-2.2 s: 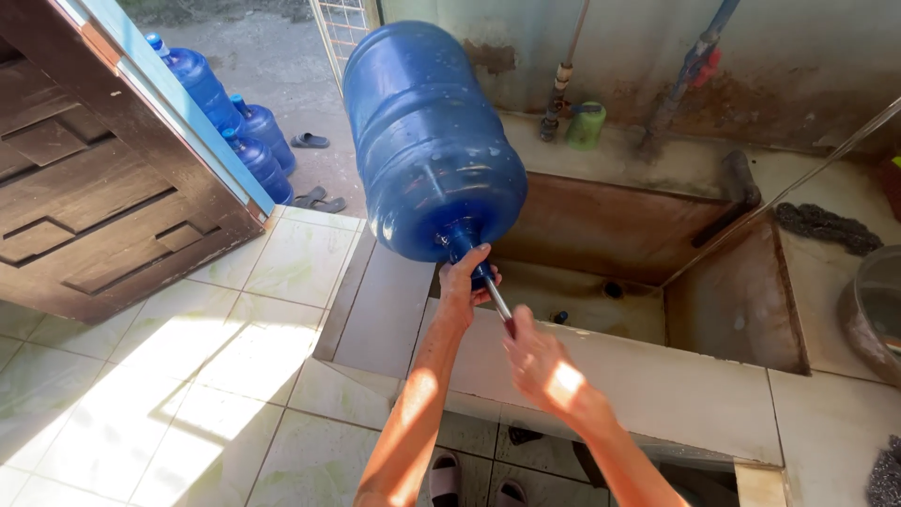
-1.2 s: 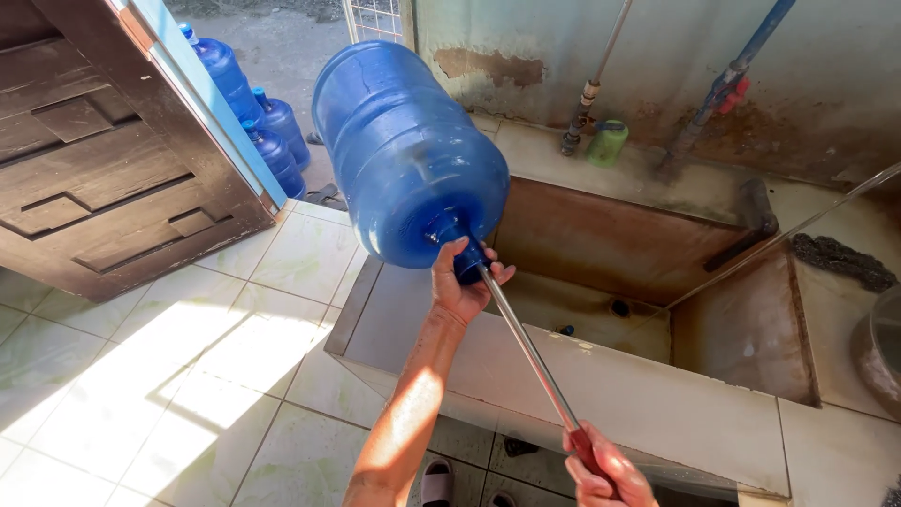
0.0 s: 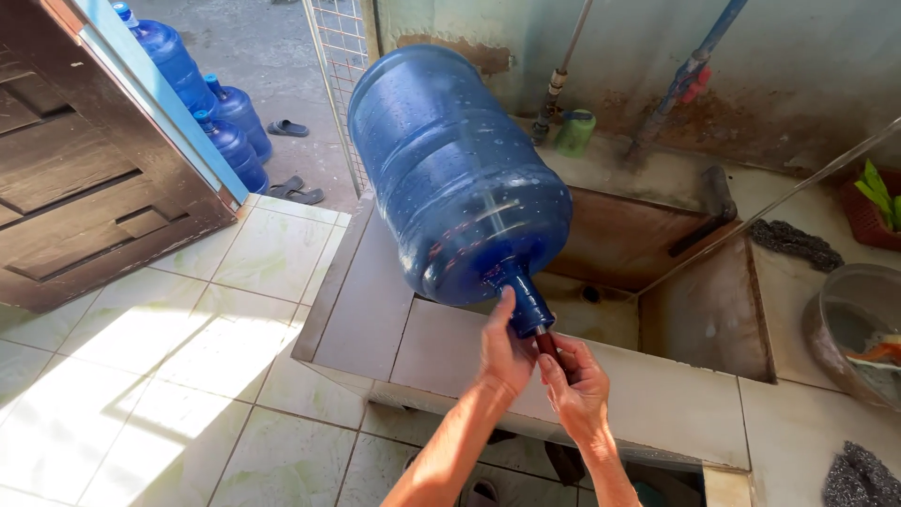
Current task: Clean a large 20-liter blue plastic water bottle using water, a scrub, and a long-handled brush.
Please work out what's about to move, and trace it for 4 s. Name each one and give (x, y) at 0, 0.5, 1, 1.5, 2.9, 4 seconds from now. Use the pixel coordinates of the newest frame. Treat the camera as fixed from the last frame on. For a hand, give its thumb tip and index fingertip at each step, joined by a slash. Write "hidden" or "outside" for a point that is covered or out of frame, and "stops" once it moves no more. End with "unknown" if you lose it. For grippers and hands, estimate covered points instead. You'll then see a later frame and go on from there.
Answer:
large blue plastic water bottle: (459, 177) (463, 168) (469, 162) stops
long metal brush with red handle: (546, 344) (544, 324) (567, 326) (549, 333) (548, 300) (528, 318)
left hand: (506, 292)/(525, 299) (540, 271)/(520, 272) (533, 257)/(534, 254) (510, 260)/(528, 255) (528, 221)/(522, 230) (528, 237)/(522, 241)
right hand: (544, 361)/(548, 339) (544, 332)/(545, 309) (562, 339)/(558, 316) (569, 342)/(557, 323) (533, 312)/(535, 287) (525, 327)/(529, 301)

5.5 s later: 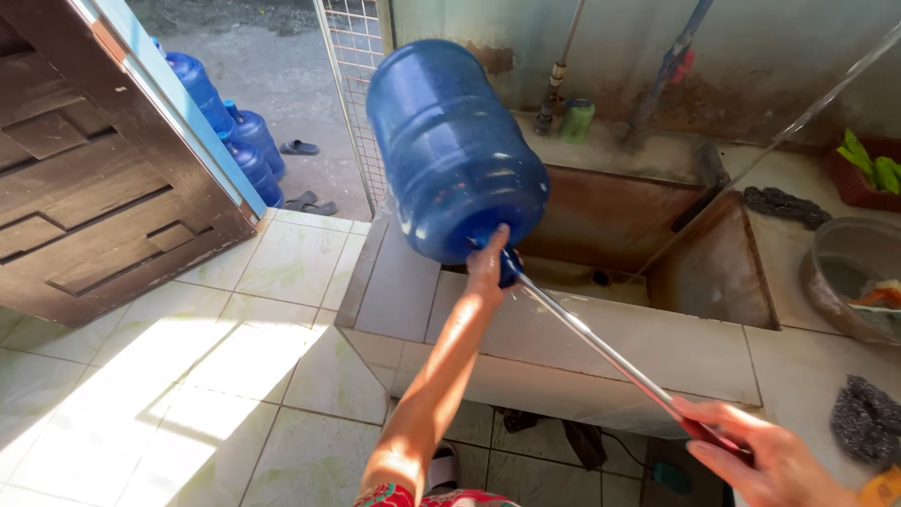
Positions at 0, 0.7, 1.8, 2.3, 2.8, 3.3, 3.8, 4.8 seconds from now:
large blue plastic water bottle: (456, 154) (445, 183) (459, 155) (471, 156) (460, 151) (478, 161) (487, 152) (475, 154)
long metal brush with red handle: (619, 363) (551, 335) (597, 356) (540, 295) (638, 361) (543, 321) (599, 334) (557, 305)
left hand: (506, 227)/(502, 241) (512, 273)/(523, 261) (520, 234)/(517, 238) (517, 226)/(518, 233) (502, 234)/(505, 232) (534, 257)/(520, 250) (549, 221)/(537, 229) (542, 239)/(514, 248)
right hand: (691, 448)/(671, 412) (560, 354)/(547, 334) (645, 426)/(645, 388) (539, 304)/(547, 300) (766, 456)/(773, 448) (556, 335)/(559, 335) (647, 401)/(653, 399) (558, 315)/(572, 308)

